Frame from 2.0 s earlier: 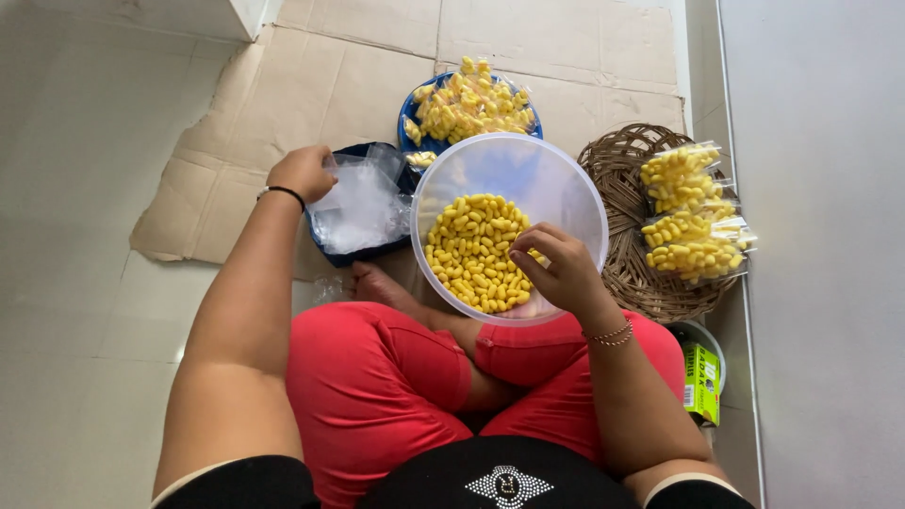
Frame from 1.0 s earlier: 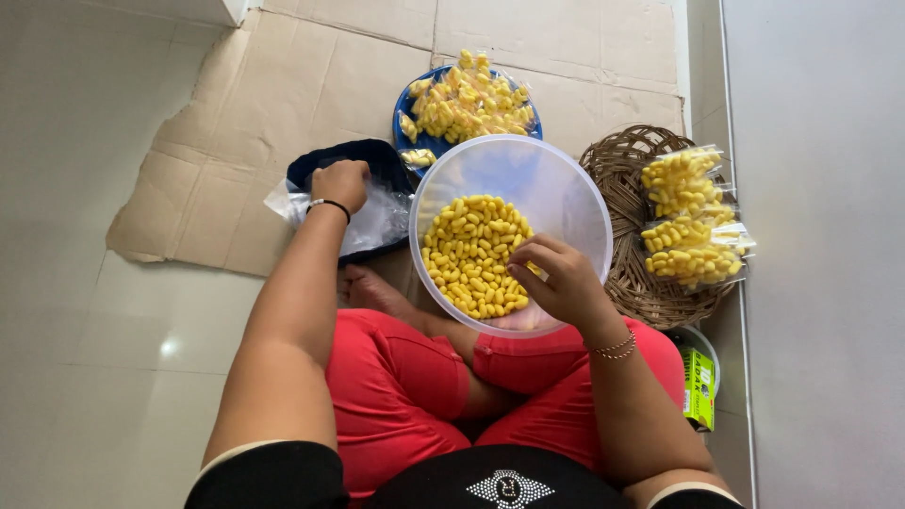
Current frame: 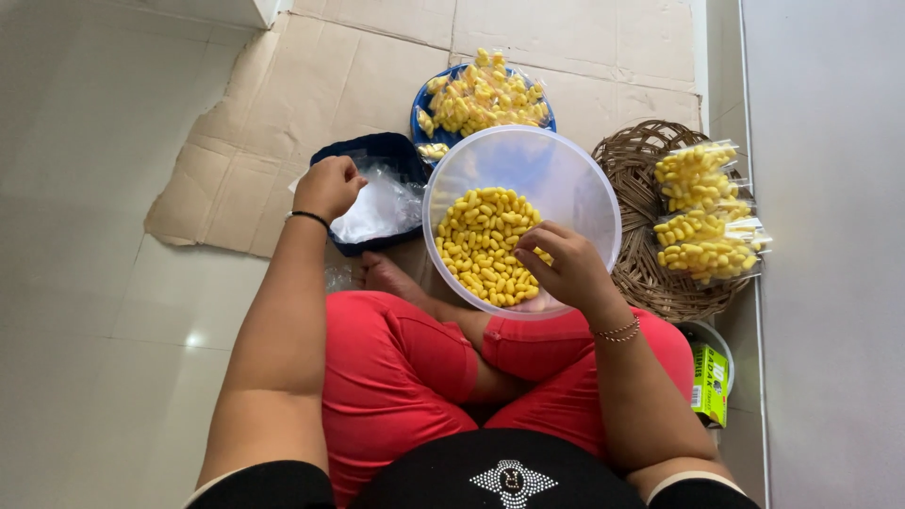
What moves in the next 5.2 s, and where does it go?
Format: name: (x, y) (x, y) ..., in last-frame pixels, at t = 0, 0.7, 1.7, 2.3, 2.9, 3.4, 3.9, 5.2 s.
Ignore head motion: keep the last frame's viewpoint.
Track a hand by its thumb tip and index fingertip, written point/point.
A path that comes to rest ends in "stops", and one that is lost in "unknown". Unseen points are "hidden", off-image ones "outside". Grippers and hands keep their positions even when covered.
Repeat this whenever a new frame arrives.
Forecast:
small clear plastic bag: (359, 170) (357, 167) (525, 216) (538, 212) (531, 205) (530, 199) (531, 206) (533, 211)
left hand: (357, 184)/(357, 186) (347, 176)/(348, 167) (527, 224)/(514, 231) (539, 230)/(532, 236) (531, 228)/(523, 224) (530, 227)/(529, 220) (520, 214)/(513, 218) (526, 228)/(527, 216)
right hand: (520, 255)/(520, 254) (519, 258)/(517, 257) (532, 227)/(529, 211) (546, 220)/(539, 216) (539, 222)/(536, 214) (539, 220)/(534, 215) (536, 225)/(536, 216) (526, 242)/(535, 226)

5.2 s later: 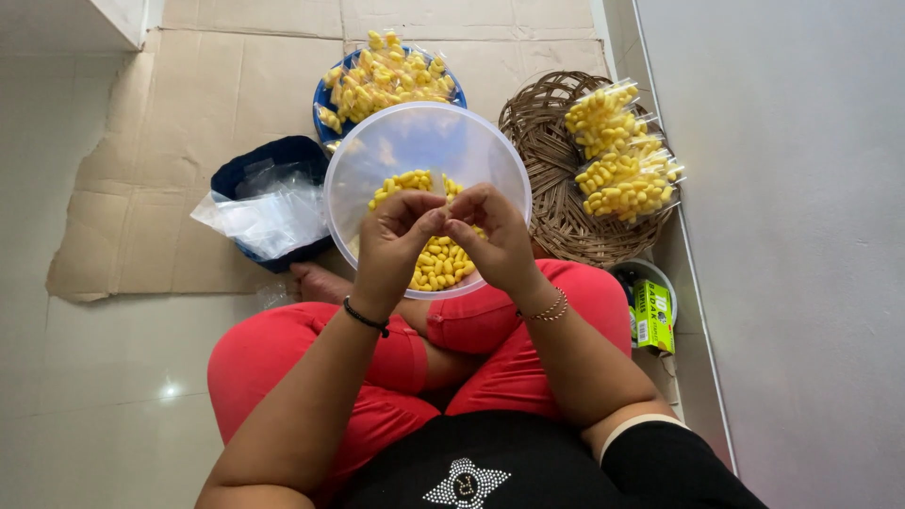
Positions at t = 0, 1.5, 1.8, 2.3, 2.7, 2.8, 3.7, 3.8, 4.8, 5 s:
small clear plastic bag: (443, 195) (449, 202) (450, 202) (449, 201) (457, 202) (457, 202) (416, 210) (407, 227) (388, 213) (390, 214)
left hand: (439, 213)/(439, 201) (451, 222)/(450, 219) (451, 222)/(451, 221) (455, 225)/(450, 228) (434, 224)/(434, 230) (435, 224)/(434, 230) (413, 189)/(365, 162) (406, 186)/(356, 175) (404, 197)/(361, 181) (396, 194)/(353, 179)
right hand: (442, 228)/(449, 209) (455, 235)/(457, 232) (455, 235)/(457, 234) (456, 228)/(454, 233) (464, 221)/(465, 223) (464, 219)/(466, 222) (447, 228)/(453, 233) (439, 235)/(446, 237) (435, 223)/(425, 191) (458, 204)/(441, 202)

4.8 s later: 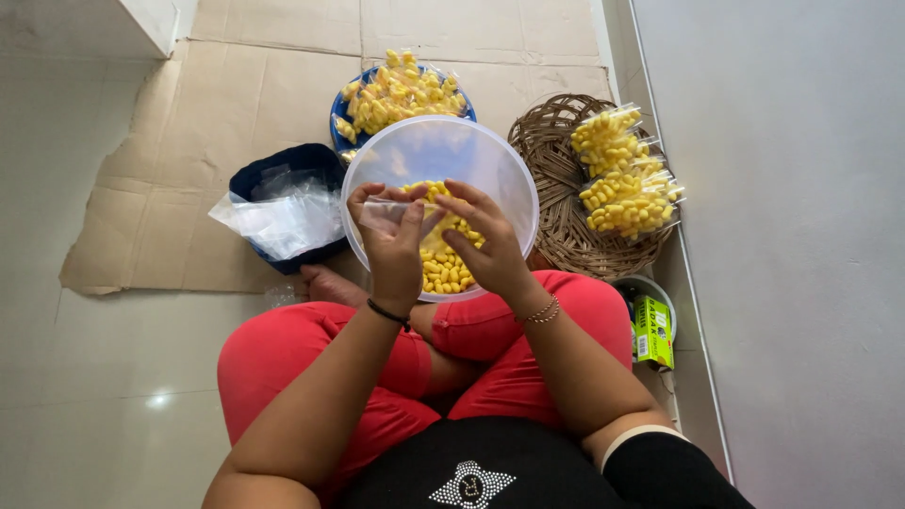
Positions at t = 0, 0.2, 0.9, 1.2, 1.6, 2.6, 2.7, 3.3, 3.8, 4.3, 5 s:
small clear plastic bag: (403, 216) (404, 218) (463, 225) (476, 213) (480, 215) (480, 209) (480, 208) (475, 211) (468, 221) (451, 225) (447, 210)
left hand: (420, 202)/(379, 185) (411, 199)/(371, 182) (475, 239)/(466, 203) (474, 243)/(468, 211) (466, 236)/(472, 215) (471, 239)/(471, 221) (468, 238)/(472, 223) (461, 234)/(469, 228) (453, 239)/(458, 237) (448, 240)/(437, 252) (468, 249)/(464, 245)
right hand: (447, 229)/(440, 198) (470, 212)/(453, 210) (474, 224)/(475, 221) (473, 227)/(475, 227) (479, 224)/(481, 223) (472, 243)/(477, 230) (471, 243)/(476, 232) (468, 239)/(471, 238) (468, 243)/(473, 241) (466, 235)/(467, 236) (463, 235)/(474, 236)

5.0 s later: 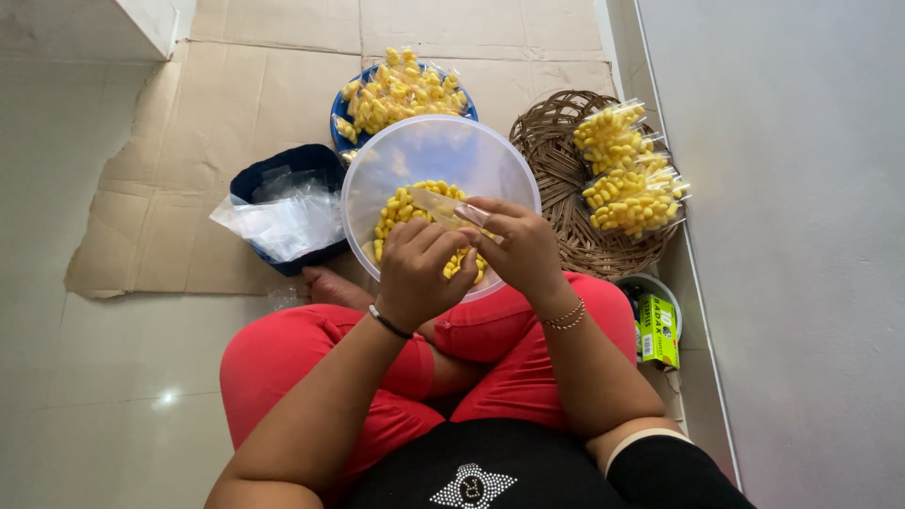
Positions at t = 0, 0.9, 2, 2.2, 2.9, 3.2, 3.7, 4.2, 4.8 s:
small clear plastic bag: (447, 209) (448, 249) (455, 257) (447, 240) (421, 207) (417, 210) (412, 209) (416, 213) (410, 211)
pinch of yellow puffed snacks: hidden hidden hidden hidden hidden hidden hidden (423, 194) (408, 205)
left hand: (469, 248)/(465, 245) (453, 264)/(450, 251) (472, 276)/(468, 248) (472, 262)/(457, 238) (439, 217)/(420, 200) (431, 217)/(412, 203) (432, 220)/(411, 207) (439, 232)/(421, 220) (437, 232)/(420, 217)
right hand: (464, 234)/(475, 235) (454, 254)/(449, 253) (462, 262)/(462, 253) (453, 248)/(450, 240) (453, 269)/(460, 254) (470, 293)/(472, 280) (465, 265)/(459, 267) (439, 196)/(429, 190) (435, 195)/(425, 191)

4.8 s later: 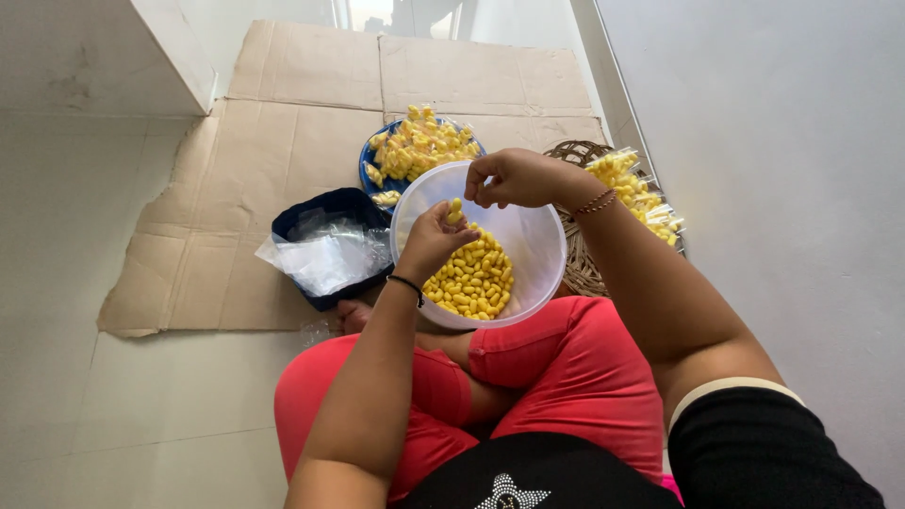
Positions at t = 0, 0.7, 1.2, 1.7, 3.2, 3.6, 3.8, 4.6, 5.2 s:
small clear plastic bag: (455, 218) (457, 217) (464, 220) (472, 215) (473, 222) (470, 224) (476, 230) (462, 215) (464, 213)
pinch of yellow puffed snacks: (454, 212) (454, 220) (461, 221) (467, 215) (470, 223) (466, 228) (475, 234) (459, 215) (462, 214)
left hand: (480, 236)/(464, 223) (483, 238)/(466, 224) (488, 246)/(477, 221) (482, 226)/(479, 213) (489, 234)/(487, 217) (489, 233)/(488, 218) (494, 245)/(491, 226) (484, 229)/(476, 217) (486, 226)/(478, 213)
right hand: (485, 199)/(475, 196) (471, 198)/(453, 199) (478, 218)/(473, 220) (497, 213)/(480, 212) (492, 220)/(491, 214) (486, 225)/(477, 224) (489, 227)/(484, 229) (491, 176)/(489, 172) (488, 265)/(489, 256)

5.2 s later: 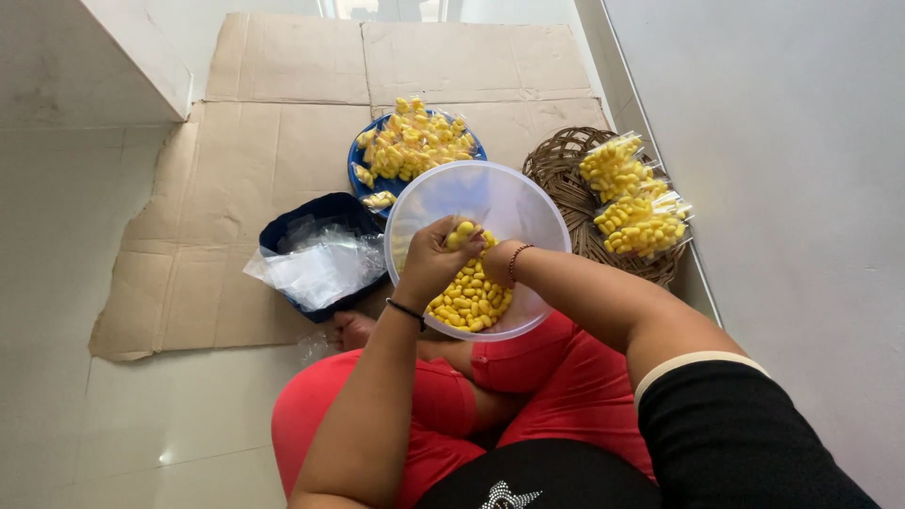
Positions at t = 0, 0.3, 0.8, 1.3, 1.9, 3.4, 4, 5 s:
small clear plastic bag: (462, 232) (462, 234) (464, 239) (456, 236) (460, 240) (461, 249) stops
pinch of yellow puffed snacks: (461, 233) (460, 235) (462, 239) (454, 238) (457, 241) (458, 249) stops
right hand: (491, 271)/(492, 261) (493, 268)/(492, 260) (497, 255)/(494, 249) (506, 197)/(495, 183) (486, 213)/(473, 205) (484, 287)/(483, 270) (508, 323)/(504, 316) (498, 334)/(486, 329)

